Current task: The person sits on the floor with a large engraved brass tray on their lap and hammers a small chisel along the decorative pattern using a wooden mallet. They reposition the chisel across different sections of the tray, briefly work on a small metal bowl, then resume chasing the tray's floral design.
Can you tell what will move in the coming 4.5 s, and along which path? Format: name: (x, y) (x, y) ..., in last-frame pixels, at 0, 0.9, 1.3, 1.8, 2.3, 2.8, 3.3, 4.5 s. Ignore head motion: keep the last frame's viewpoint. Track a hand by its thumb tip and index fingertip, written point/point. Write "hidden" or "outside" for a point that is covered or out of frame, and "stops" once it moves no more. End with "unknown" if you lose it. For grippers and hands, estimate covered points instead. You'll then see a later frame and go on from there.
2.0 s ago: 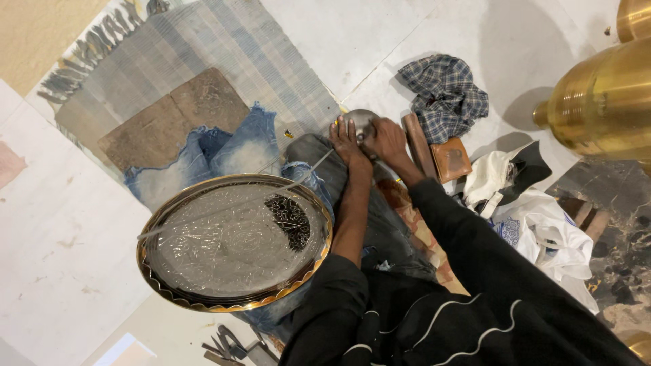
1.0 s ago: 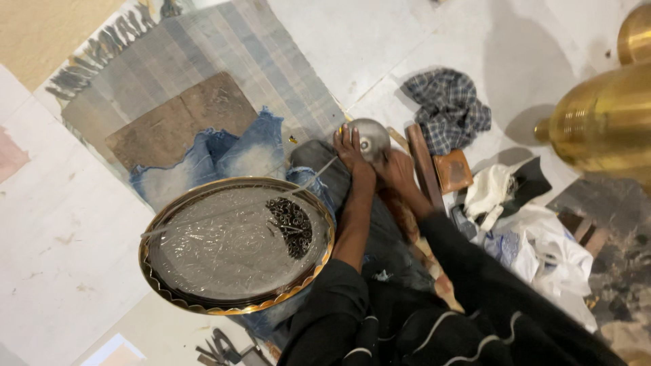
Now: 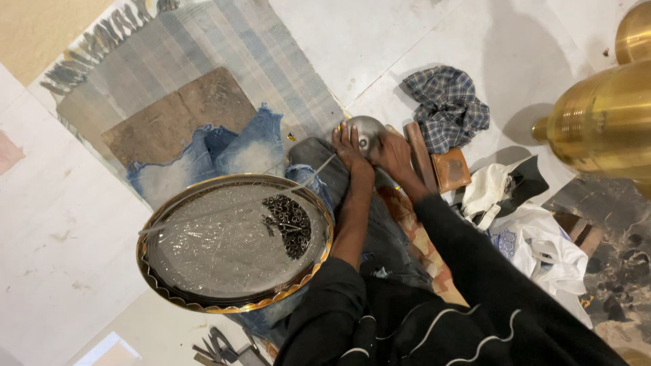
small dark metal chisel: (373, 150) (381, 168) (381, 168) (376, 158) (366, 137) (371, 146) (380, 167) (380, 168)

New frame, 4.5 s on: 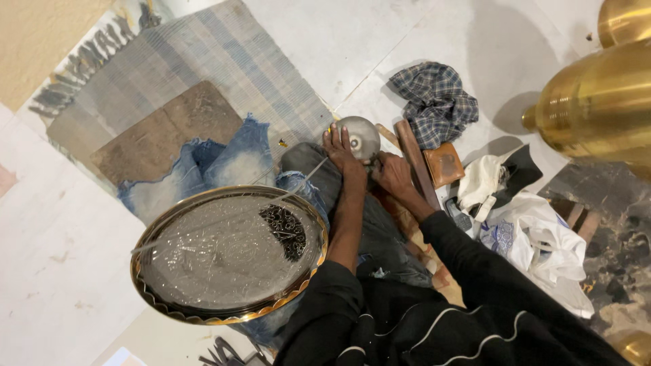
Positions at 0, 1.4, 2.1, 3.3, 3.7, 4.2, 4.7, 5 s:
grey round sharpening disc: (358, 137) (349, 129) (354, 135) (360, 144) (377, 169) (369, 266) outside outside
small dark metal chisel: (373, 165) (357, 134) (366, 152) hidden (406, 203) (395, 286) (363, 308) (341, 300)
left hand: (368, 161)/(345, 126) (368, 164)/(344, 127) (366, 163)/(343, 125) (363, 161)/(343, 112) (365, 144)/(354, 135) (338, 202)/(326, 179) outside outside
right hand: (366, 147)/(370, 146) (361, 139)/(364, 134) (361, 142)/(366, 142) (383, 191)/(385, 192) (414, 206)/(402, 200) (409, 287)/(389, 281) (376, 309)/(356, 298) (353, 305)/(333, 271)

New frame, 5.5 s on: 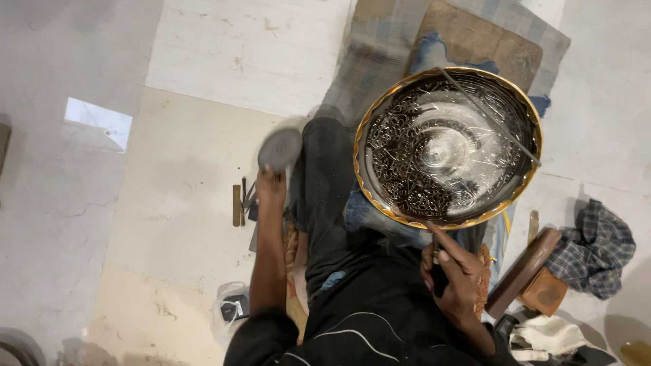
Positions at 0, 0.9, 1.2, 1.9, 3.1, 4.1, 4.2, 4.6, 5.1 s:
grey round sharpening disc: (280, 150) (234, 53) stops
small dark metal chisel: (436, 259) (385, 250) (354, 194) (362, 179) (411, 258) (433, 210) (434, 205) (442, 198) (447, 201)
wooden stick mallet: (524, 271) (524, 271) (524, 271) (534, 258) (523, 260) (543, 235) (543, 235) (524, 231) (514, 212)
engraved brass tray: (448, 148) (448, 148) (448, 148) (448, 148) (437, 157) stops
left hand: (263, 159)/(267, 152) (381, 260)/(394, 265) (358, 208)/(366, 195) (375, 192)/(373, 174) (388, 258)/(390, 219) (436, 220)/(445, 205) (433, 212)/(446, 197) (439, 210)/(450, 187) (433, 207)/(454, 192)
right hand: (443, 253)/(432, 225) (398, 293)/(401, 289) (454, 277)/(450, 278) (492, 273)/(535, 271) (484, 278)/(508, 282) (497, 252)/(508, 248) (496, 251)/(506, 242) (515, 266)/(527, 240) (545, 260)/(547, 213)

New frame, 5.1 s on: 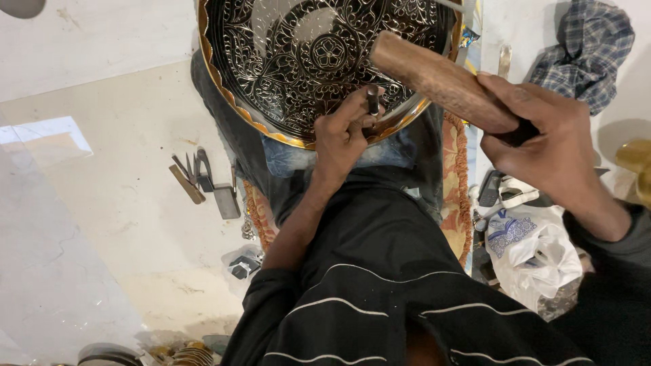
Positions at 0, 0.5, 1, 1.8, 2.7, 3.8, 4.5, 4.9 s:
small dark metal chisel: (373, 101) (372, 101) (370, 98) (358, 100) (377, 103) (375, 100) stops
wooden stick mallet: (451, 86) (464, 51) (508, 50) (446, 82) (463, 79) (473, 66) (452, 85) (477, 63)
right hand: (496, 136)/(488, 76) (505, 119)/(482, 78) (502, 103)/(503, 44) (517, 125)/(485, 76) (511, 126)/(497, 70) (501, 128)/(484, 69) (500, 130)/(484, 75) (500, 132)/(480, 79)

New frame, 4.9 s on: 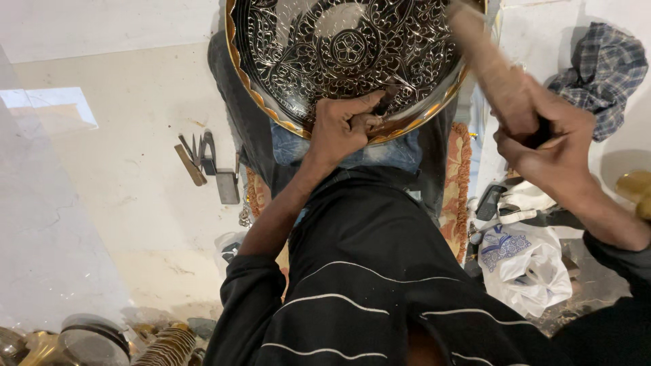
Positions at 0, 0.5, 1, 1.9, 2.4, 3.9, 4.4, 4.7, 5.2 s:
wooden stick mallet: (493, 73) (462, 98) (462, 100) (453, 105) (445, 112) (474, 104) (459, 112) (441, 117) (439, 122)
left hand: (360, 115)/(381, 88) (358, 116)/(382, 92) (356, 118)/(379, 94) (353, 119)/(377, 93) (354, 121)/(376, 96) (346, 119)/(371, 96) (342, 121)/(368, 96) stops
right hand: (508, 145)/(494, 90) (501, 149)/(490, 90) (504, 149)/(495, 92) (492, 150)/(481, 97) (497, 155)/(494, 105) (481, 160)/(477, 121) (476, 159)/(474, 113) (467, 166)/(468, 118) (463, 168)/(466, 123)

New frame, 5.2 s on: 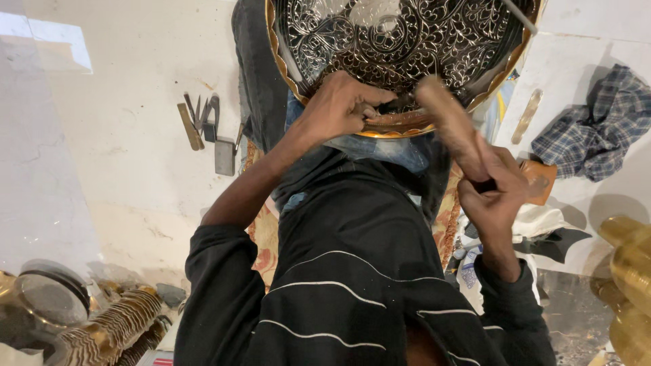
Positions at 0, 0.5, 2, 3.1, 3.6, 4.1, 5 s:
small dark metal chisel: (398, 104) (396, 103) (390, 105) (385, 104) (383, 105) (381, 101) (378, 92)
wooden stick mallet: (454, 130) (450, 135) (442, 143) (435, 142) (438, 141) (465, 141) (429, 141)
left hand: (358, 115)/(391, 91) (357, 110)/(388, 93) (355, 109)/(384, 93) (351, 105)/(379, 89) (348, 103)/(378, 93) (345, 100)/(379, 89) (346, 94)/(377, 77)
right hand: (467, 180)/(480, 136) (460, 183)/(476, 139) (435, 191)/(457, 149) (432, 185)/(458, 150) (433, 188)/(455, 148) (432, 189)/(451, 144) (427, 189)/(451, 147)

